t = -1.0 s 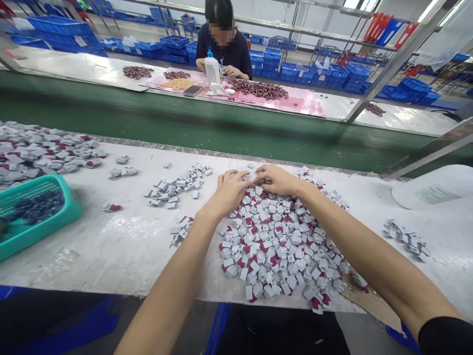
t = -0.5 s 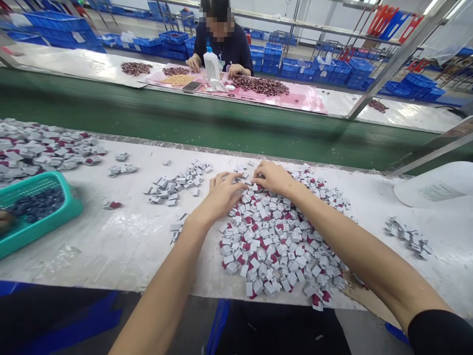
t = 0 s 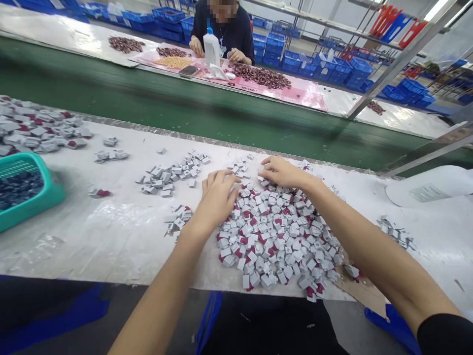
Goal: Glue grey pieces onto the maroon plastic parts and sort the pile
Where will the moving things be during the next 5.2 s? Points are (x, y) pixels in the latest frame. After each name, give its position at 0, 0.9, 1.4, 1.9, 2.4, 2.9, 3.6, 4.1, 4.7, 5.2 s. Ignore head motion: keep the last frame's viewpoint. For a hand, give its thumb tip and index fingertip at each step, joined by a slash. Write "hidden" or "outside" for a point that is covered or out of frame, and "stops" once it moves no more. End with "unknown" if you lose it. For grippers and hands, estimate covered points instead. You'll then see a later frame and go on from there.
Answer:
bunch of grey plastic pieces: (174, 173) (174, 173) (174, 173) (174, 173) (174, 173) (174, 173) (174, 173) (174, 173) (184, 181) (176, 180)
left hand: (236, 188)/(241, 183) (233, 181)/(236, 168) (198, 226)/(173, 210) (176, 227)/(178, 217) (190, 221)/(194, 215) (211, 239)/(213, 232) (207, 241)/(209, 227) (203, 245)/(205, 232) (194, 206)/(159, 186) (176, 185)/(152, 167)
right hand: (257, 175)/(264, 186) (244, 174)/(235, 164) (237, 176)/(227, 169) (232, 180)/(233, 169) (239, 169)/(227, 161) (242, 177)/(231, 163) (224, 185)/(214, 168) (235, 196)/(219, 189) (216, 173)/(218, 162) (196, 163)/(200, 156)

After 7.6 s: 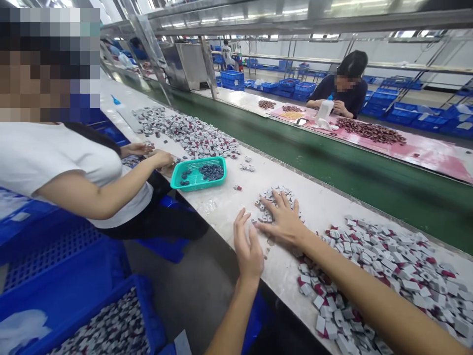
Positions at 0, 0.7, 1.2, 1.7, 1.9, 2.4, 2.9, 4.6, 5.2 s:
maroon and grey plastic part: (238, 188) (240, 188) (280, 220) outside outside outside outside hidden outside
small grey plastic piece: hidden hidden hidden hidden hidden hidden hidden (325, 227) (456, 336)
left hand: (249, 226)/(249, 214) (241, 190)/(242, 184) (287, 223)/(290, 219) (368, 349)/outside (362, 342)/(377, 340) (386, 354)/(394, 346) (381, 340)/(389, 331) (329, 229)/(322, 224) outside/(461, 334)
right hand: (256, 221)/(261, 197) (258, 218)/(259, 201) (302, 210)/(289, 218) outside/(391, 347) outside outside outside unknown

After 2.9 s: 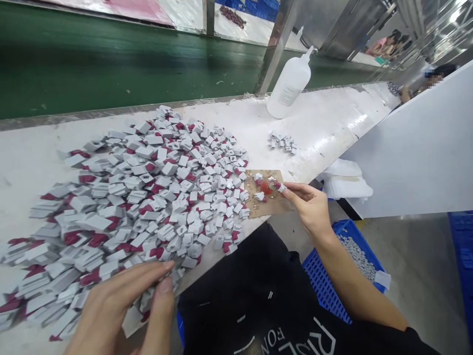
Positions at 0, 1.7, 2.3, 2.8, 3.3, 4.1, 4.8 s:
maroon and grey plastic part: (280, 187) hidden (195, 216) (192, 218) (198, 232) (130, 269) (163, 165)
small grey plastic piece: hidden outside (161, 229) (177, 219) (186, 231) (118, 267) (161, 164)
left hand: (173, 279)/(170, 264) outside (168, 228)/(174, 212) (181, 224)/(184, 210) (196, 236)/(198, 219) (141, 265)/(152, 243) outside

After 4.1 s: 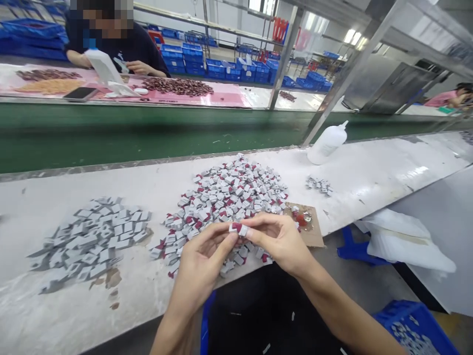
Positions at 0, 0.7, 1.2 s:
maroon and grey plastic part: (240, 229) (241, 186) hidden
small grey plastic piece: (233, 228) (238, 186) hidden
bunch of grey plastic pieces: (93, 240) (93, 240) (101, 245)
left hand: (240, 231)/(238, 226) (122, 271)/(125, 253) (114, 267)/(42, 273)
right hand: (242, 235)/(238, 225) (241, 186)/(238, 185) (130, 247)/(122, 224)

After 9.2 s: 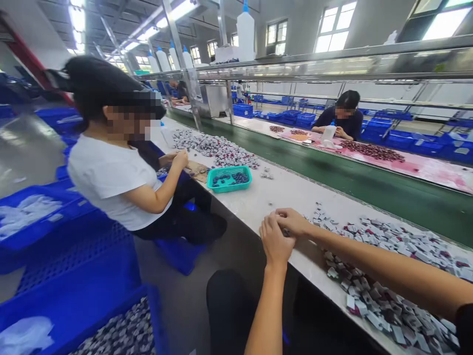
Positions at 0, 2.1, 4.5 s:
few grey plastic pieces: (319, 213) (318, 215) (279, 275)
right hand: (271, 219)/(275, 224) (321, 209)/(323, 204) (289, 227)/(287, 225)

